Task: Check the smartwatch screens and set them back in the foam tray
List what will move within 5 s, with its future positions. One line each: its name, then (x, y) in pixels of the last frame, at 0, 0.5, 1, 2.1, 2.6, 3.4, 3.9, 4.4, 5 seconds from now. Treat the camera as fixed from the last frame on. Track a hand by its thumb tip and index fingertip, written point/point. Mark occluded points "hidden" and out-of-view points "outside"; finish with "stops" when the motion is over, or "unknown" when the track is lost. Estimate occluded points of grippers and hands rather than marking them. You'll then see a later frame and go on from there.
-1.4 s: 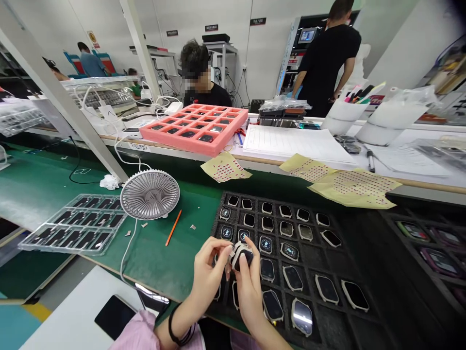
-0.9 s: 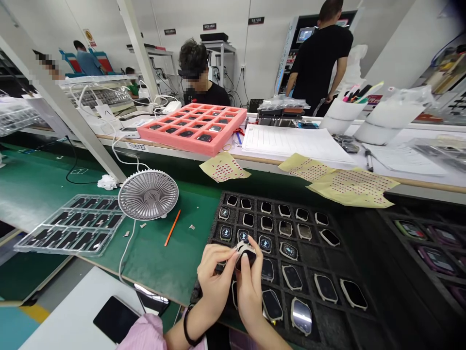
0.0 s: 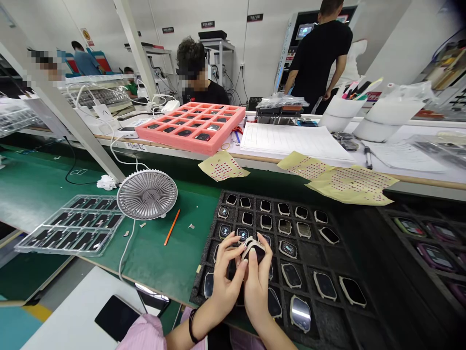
stacked pair of silver smartwatches: (253, 251) (252, 251) (246, 259) (251, 272) (256, 268) (253, 265) (263, 259) (310, 268) (339, 256)
left hand: (241, 262)/(245, 249) (242, 265)/(248, 250) (234, 267)/(249, 244) (249, 300)/(257, 246) (229, 223)/(230, 208) (224, 222)/(226, 206) (227, 233)/(233, 217) (287, 276)/(320, 254) (332, 266)/(353, 249)
right hand: (253, 252)/(257, 238) (253, 250)/(255, 236) (239, 255)/(247, 230) (247, 282)/(240, 264) (250, 275)/(244, 258) (247, 272)/(242, 256) (260, 265)/(252, 251) (310, 267)/(297, 254) (338, 254)/(324, 246)

